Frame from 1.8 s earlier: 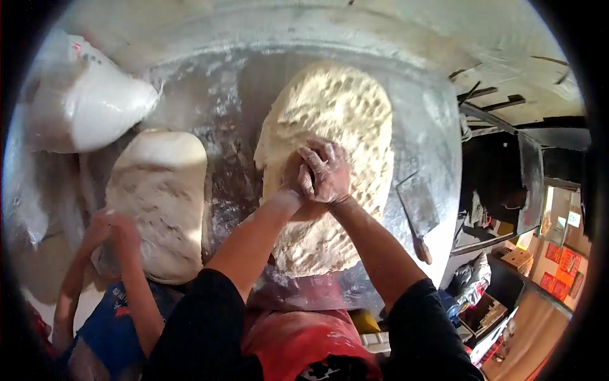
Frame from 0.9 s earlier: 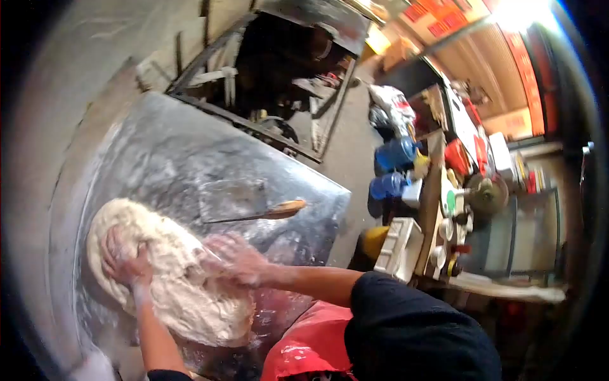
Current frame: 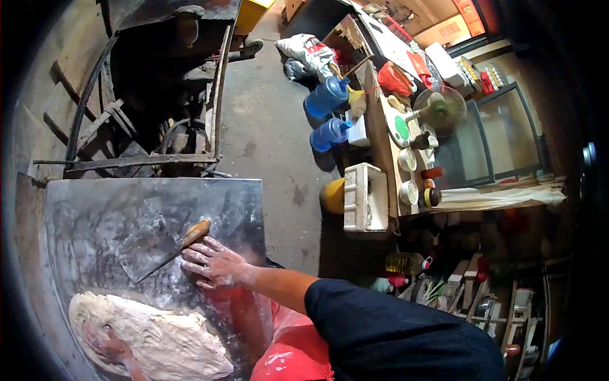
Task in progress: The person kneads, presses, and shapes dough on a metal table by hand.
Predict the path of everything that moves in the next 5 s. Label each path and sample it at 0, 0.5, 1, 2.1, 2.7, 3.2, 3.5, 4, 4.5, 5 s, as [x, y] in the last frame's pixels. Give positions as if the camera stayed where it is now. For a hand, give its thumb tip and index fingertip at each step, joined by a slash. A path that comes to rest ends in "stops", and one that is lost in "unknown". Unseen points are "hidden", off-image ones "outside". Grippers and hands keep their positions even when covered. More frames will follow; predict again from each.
large slab of dough: [152, 338] [152, 338] [146, 358] [137, 348] [144, 360] [134, 359] [136, 351] [145, 349] [144, 347] [118, 348]
left hand: [103, 331]/[85, 325] [104, 324]/[85, 320] [160, 345]/[132, 348] [159, 326]/[142, 322] [182, 342]/[165, 340] [144, 358]/[125, 361] [164, 348]/[147, 349] [199, 345]/[179, 349] [199, 325]/[179, 320] [96, 316]/[80, 314]
right hand: [199, 283]/[183, 262] [200, 284]/[184, 261] [196, 280]/[180, 257] [155, 354]/[139, 355] [177, 380]/[163, 380] [135, 380]/outside [166, 374]/[152, 376] [202, 380]/outside [190, 357]/[169, 357] [89, 346]/[77, 343]

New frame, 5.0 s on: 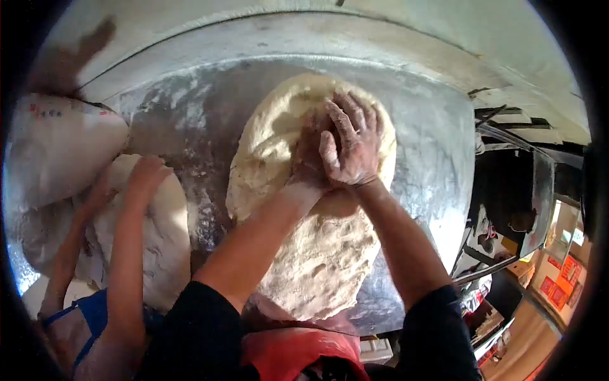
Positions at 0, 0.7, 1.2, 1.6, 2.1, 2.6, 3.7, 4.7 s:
large slab of dough: [312, 190] [312, 200] [311, 205] [311, 212] [312, 209] [310, 211] [311, 203] [309, 220]
left hand: [347, 149]/[349, 113] [352, 217]/[353, 185] [354, 242]/[357, 216] [336, 311]/[335, 277] [295, 264]/[292, 233] [291, 233]/[287, 197] [346, 234]/[348, 203] [318, 272]/[317, 246]
right hand: [323, 135]/[327, 102] [349, 202]/[353, 177] [347, 262]/[350, 240] [320, 301]/[325, 280] [277, 261]/[273, 236] [267, 235]/[259, 202] [333, 233]/[339, 205] [288, 284]/[284, 256]

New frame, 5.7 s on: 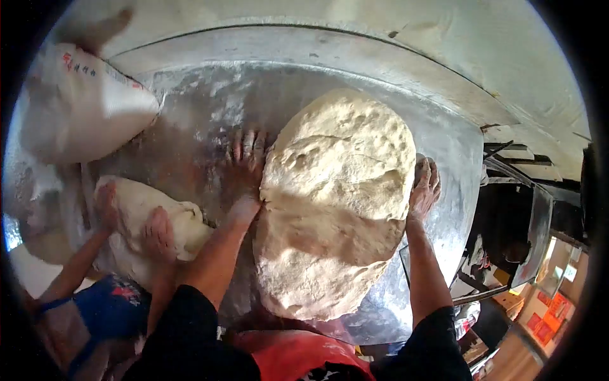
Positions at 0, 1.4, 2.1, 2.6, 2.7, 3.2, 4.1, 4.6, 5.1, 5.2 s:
large slab of dough: [335, 202] [324, 248] [317, 270] [323, 230] [327, 214] [326, 232] [318, 260] [311, 263] [308, 248] [307, 236]
left hand: [264, 154]/[252, 129] [247, 293]/[251, 275] [272, 311]/[263, 297] [350, 218]/[362, 198] [365, 218]/[370, 189] [341, 264]/[342, 235] [325, 320]/[330, 297] [302, 288]/[306, 275] [302, 255]/[301, 242] [305, 240]/[303, 224]
right hand: [413, 175]/[423, 162] [386, 306]/[384, 289] [334, 338]/[348, 317] [345, 223]/[366, 194] [348, 206]/[363, 180] [332, 273]/[339, 250] [306, 331]/[312, 313] [271, 309]/[266, 296] [263, 256]/[262, 240] [272, 242]/[268, 232]

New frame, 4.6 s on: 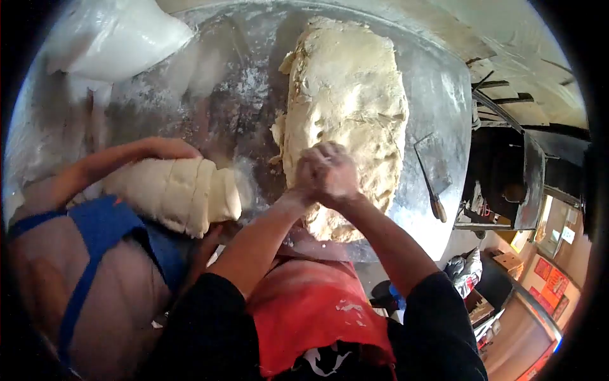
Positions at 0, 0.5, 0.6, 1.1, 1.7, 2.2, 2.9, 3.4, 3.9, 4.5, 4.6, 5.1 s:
large slab of dough: [344, 129] [340, 118] [337, 111] [341, 101] [349, 89] [356, 100] [354, 129] [347, 140] [347, 124] [348, 128] [349, 133] [353, 140]
left hand: [331, 177]/[332, 169] [331, 138]/[328, 129] [331, 128]/[328, 116] [333, 80]/[327, 62] [386, 96]/[383, 94] [388, 151]/[385, 147] [391, 182]/[387, 178] [299, 110]/[307, 108] [397, 173]/[404, 174] [423, 203]/[431, 199] [423, 214]/[427, 211] [417, 132]/[416, 130]
right hand: [310, 173]/[306, 154] [303, 117]/[301, 105] [311, 106]/[306, 98] [308, 50]/[310, 48] [375, 69]/[375, 67] [386, 124]/[386, 118] [395, 168]/[395, 163] [367, 207]/[370, 202] [303, 190]/[303, 178] [341, 226]/[345, 213] [357, 220]/[362, 208] [336, 234]/[339, 220]

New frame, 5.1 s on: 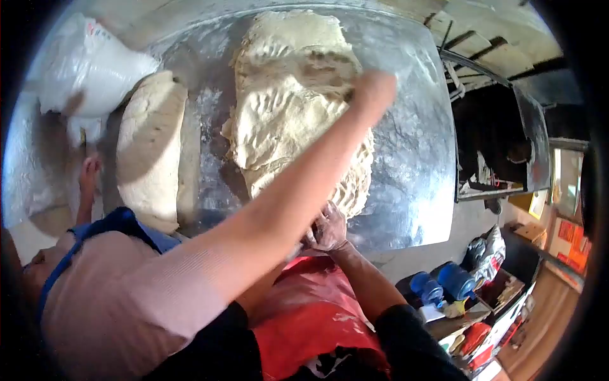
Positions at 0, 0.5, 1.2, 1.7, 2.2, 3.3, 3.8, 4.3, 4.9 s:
large slab of dough: [301, 119] [292, 113] [289, 106] [283, 95] [286, 90] [300, 74] [301, 92] [303, 103] [301, 111]
left hand: [372, 96]/[372, 95] [326, 157]/[322, 147] [283, 145]/[283, 137] [305, 108]/[301, 85] [300, 87]/[291, 61] [334, 47]/[328, 32] [332, 104]/[339, 87] [354, 137]/[352, 114] [269, 122]/[239, 104]
right hand: [307, 224]/[307, 208] [299, 140]/[302, 130] [263, 134]/[270, 120] [294, 95]/[308, 75] [270, 62]/[280, 46] [323, 30]/[328, 21] [335, 95]/[334, 80] [335, 146]/[335, 122] [356, 127]/[374, 124]

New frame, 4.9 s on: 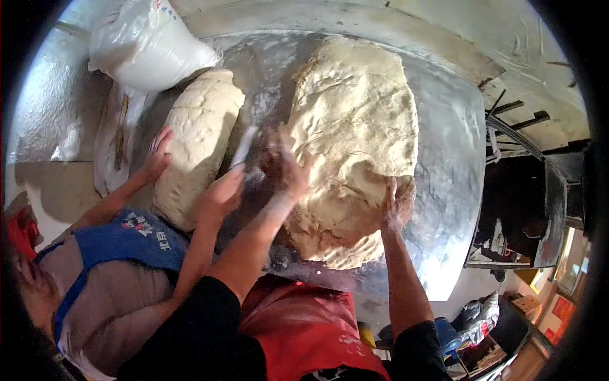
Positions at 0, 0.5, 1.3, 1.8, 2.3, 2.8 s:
left hand: [318, 155]/[294, 130] [309, 137]/[283, 132] [309, 122]/[290, 117] [319, 137]/[294, 115] [319, 139]/[296, 114] [333, 186]/[310, 150]
right hand: [396, 181]/[412, 180] [392, 178]/[407, 177] [390, 177]/[412, 167] [386, 153]/[413, 146] [389, 152]/[413, 144] [383, 166]/[406, 152]

